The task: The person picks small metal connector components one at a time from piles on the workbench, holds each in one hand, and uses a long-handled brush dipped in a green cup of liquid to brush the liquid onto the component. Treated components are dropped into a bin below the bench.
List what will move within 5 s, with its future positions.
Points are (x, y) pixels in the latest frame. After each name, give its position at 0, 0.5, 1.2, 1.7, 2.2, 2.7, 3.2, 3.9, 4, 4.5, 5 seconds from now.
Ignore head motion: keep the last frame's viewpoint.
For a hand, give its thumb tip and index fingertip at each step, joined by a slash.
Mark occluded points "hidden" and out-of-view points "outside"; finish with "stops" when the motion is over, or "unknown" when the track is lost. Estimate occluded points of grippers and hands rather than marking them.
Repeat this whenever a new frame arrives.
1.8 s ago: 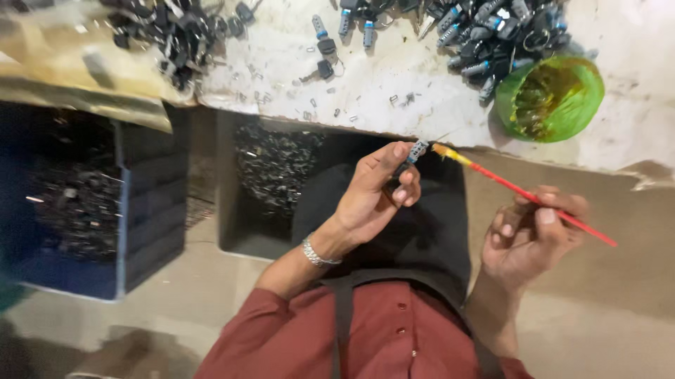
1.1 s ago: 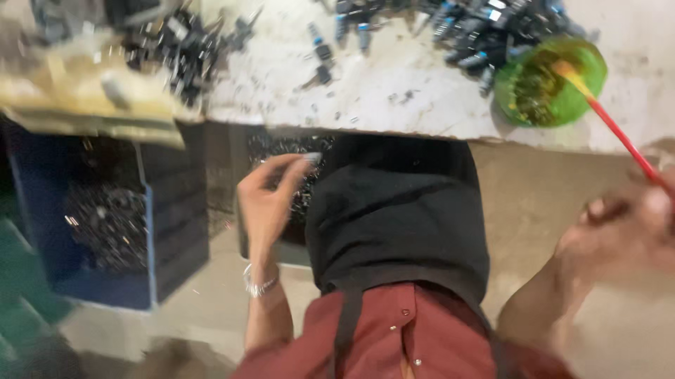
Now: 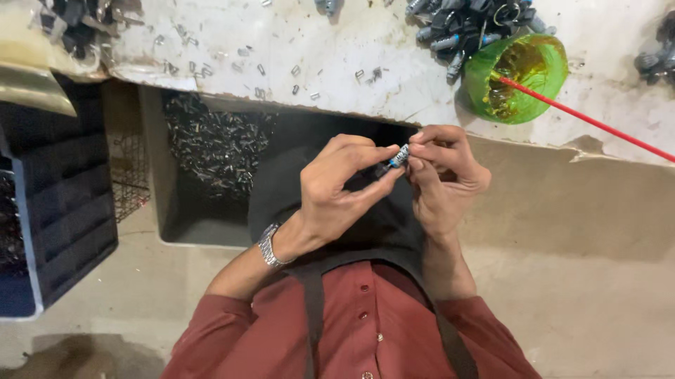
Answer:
red long-handled brush: (586, 119) (586, 119) (564, 157) (548, 165) (570, 150) (570, 150) (570, 150) (570, 150) (570, 150) (496, 166) (556, 141)
grey-blue lock cylinder with keys: (398, 158) (405, 156) (391, 135) (391, 139) hidden hidden hidden hidden hidden hidden hidden
grey-blue lock cylinder with keys: hidden hidden hidden hidden hidden (294, 95) (377, 154) (396, 168) (393, 177) (375, 140) (276, 168)
left hand: (392, 167)/(387, 144) (397, 167)/(394, 153) (389, 143)/(384, 120) (382, 147)/(376, 126) (339, 4)/(305, 5) (300, 108)/(289, 84) (359, 146)/(379, 147) (382, 165)/(391, 165) (377, 164)/(390, 169) (355, 130)/(371, 135) (265, 148)/(262, 140)
right hand: (418, 155)/(422, 150) (415, 161)/(429, 160) (616, 185)/(583, 166) (591, 191)/(567, 174) (454, 147)/(456, 145) (380, 129)/(390, 97) (412, 159)/(413, 151) (409, 164)/(429, 161) (456, 153)/(473, 143) (548, 183)/(525, 175) (580, 166)/(564, 152)

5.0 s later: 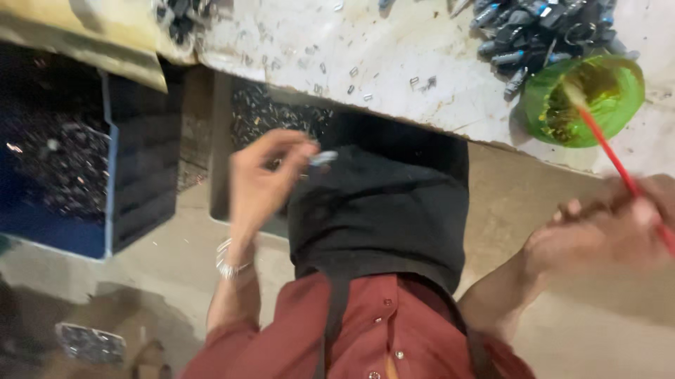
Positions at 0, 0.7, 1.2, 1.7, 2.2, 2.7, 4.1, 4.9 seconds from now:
red long-handled brush: (622, 172) (642, 179) (642, 179) (642, 179) (642, 179) (633, 195) outside outside
grey-blue lock cylinder with keys: (386, 3) (336, 56) (410, 135) (414, 139) (432, 166) (426, 159) hidden hidden
left hand: (313, 138)/(311, 131) (336, 73)/(324, 60) (403, 149)/(410, 119) (398, 144)/(417, 142) (415, 171)/(428, 164) (414, 161)/(434, 164) outside outside
right hand: (649, 204)/(631, 186) (423, 124)/(436, 97) (447, 143)/(452, 136) (454, 147)/(461, 145) (444, 168)/(456, 165) (641, 189)/(628, 172) (449, 163)/(476, 141) (465, 128)/(473, 116)

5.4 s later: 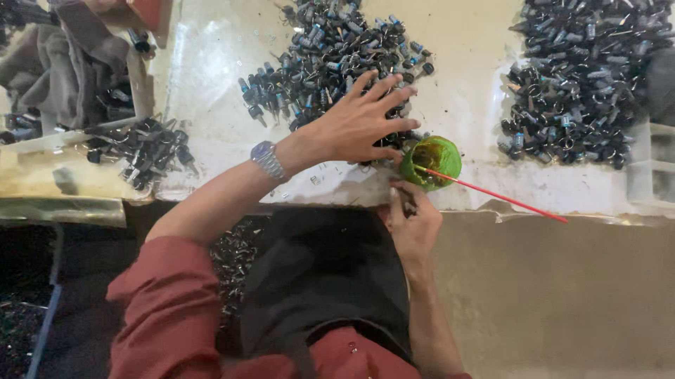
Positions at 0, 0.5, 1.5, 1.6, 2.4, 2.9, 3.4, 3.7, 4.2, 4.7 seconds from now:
pile of lock cylinders with keys: (337, 68) (289, 88) (285, 69) (285, 68) (278, 60) (282, 69) (295, 84) (293, 85) (288, 90) (297, 87)
left hand: (393, 155)/(410, 122) (310, 144)/(327, 119) (312, 114)/(301, 107) (310, 110)/(297, 105) (442, 62)/(434, 13) (406, 72)/(402, 30) (367, 101)/(379, 67) (375, 99)/(375, 75) (353, 94)/(360, 77) (313, 87)/(315, 74)
right hand: (395, 193)/(395, 185) (409, 188)/(410, 182) (408, 192)/(410, 185) (407, 193)/(408, 185) (411, 193)/(410, 188) (408, 196)/(407, 190) (403, 201)/(404, 195) (405, 201)/(409, 194) (404, 203)/(404, 195) (406, 207)/(408, 198)

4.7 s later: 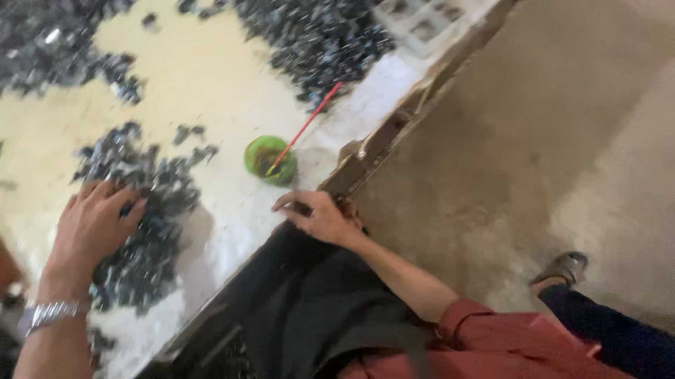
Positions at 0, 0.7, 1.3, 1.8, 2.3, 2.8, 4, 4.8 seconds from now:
pile of lock cylinders with keys: (135, 216) (134, 212) (151, 195) (138, 221) (129, 228) stops
left hand: (143, 205)/(135, 196) (108, 135)/(54, 119) (139, 155)/(105, 138) (112, 209)/(88, 183) (118, 249)/(110, 236) (125, 300)/(125, 290) (147, 370)/(121, 373) (139, 199)/(130, 188)
right hand: (283, 211)/(276, 204) (281, 208)/(277, 206) (282, 213)/(278, 207) (282, 215)/(279, 210) (279, 215)/(279, 210) (277, 212)/(276, 207) (262, 224)/(259, 217) (255, 232)/(242, 228)

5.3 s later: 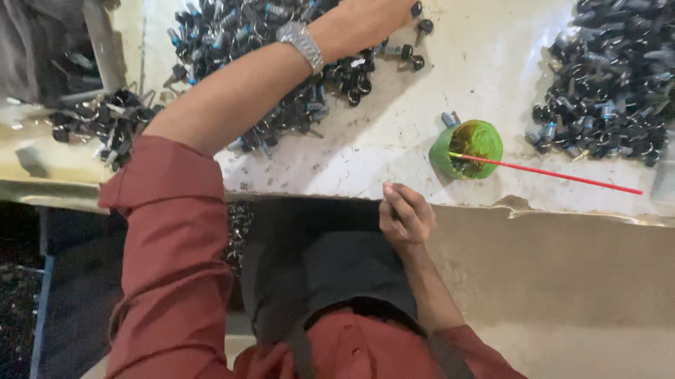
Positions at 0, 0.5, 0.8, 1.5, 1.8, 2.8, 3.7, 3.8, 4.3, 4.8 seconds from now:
red long-handled brush: (545, 173) (545, 173) (545, 173) (545, 173) (545, 173) (545, 173) (476, 175) (493, 178) (441, 199) (435, 168)
green plastic cup: (466, 149) (466, 149) (466, 149) (393, 125) (388, 132) stops
grey-blue lock cylinder with keys: hidden hidden (302, 179) (324, 185) (337, 206) (352, 210) (318, 186) (319, 187) (328, 185) hidden
right hand: (388, 192)/(388, 189) (391, 195)/(389, 192) (463, 208)/(469, 203) (378, 180)/(379, 173) (374, 201)/(376, 194) (362, 212)/(370, 210) (470, 164)/(457, 168) (491, 174)/(475, 174) (475, 200)/(454, 202) (432, 179)/(439, 186)

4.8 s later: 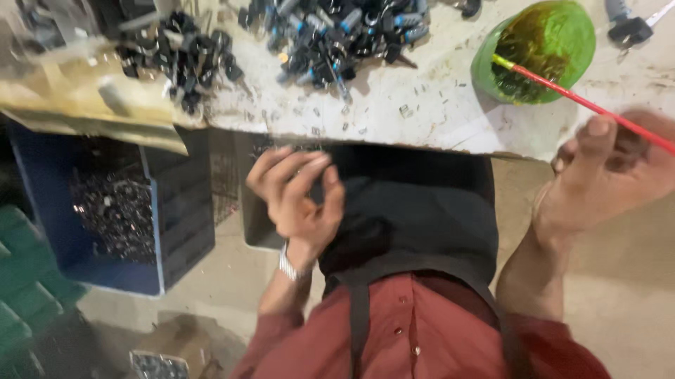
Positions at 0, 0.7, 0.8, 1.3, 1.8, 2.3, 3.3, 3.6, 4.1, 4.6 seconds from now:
red long-handled brush: (601, 109) (634, 125) (634, 125) (634, 125) (634, 125) (655, 143) (651, 105) stops
grey-blue lock cylinder with keys: hidden hidden hidden (457, 142) (460, 149) (435, 134) hidden hidden hidden hidden
left hand: (334, 159)/(328, 150) (368, 34)/(368, 16) (372, 33)/(366, 19) (452, 155)/(444, 133) (446, 159)/(439, 145) (435, 149)/(423, 133) (342, 163)/(336, 151) (390, 71)/(397, 37) (402, 71)/(406, 45) (413, 140)/(400, 113)
right hand: (592, 128)/(594, 135) (436, 161)/(448, 119) (444, 167)/(444, 141) (479, 143)/(487, 137) (480, 144)/(505, 143) outside/(672, 138) (576, 129)/(573, 121) (430, 136)/(466, 87) (460, 127)/(465, 115) (486, 144)/(496, 133)

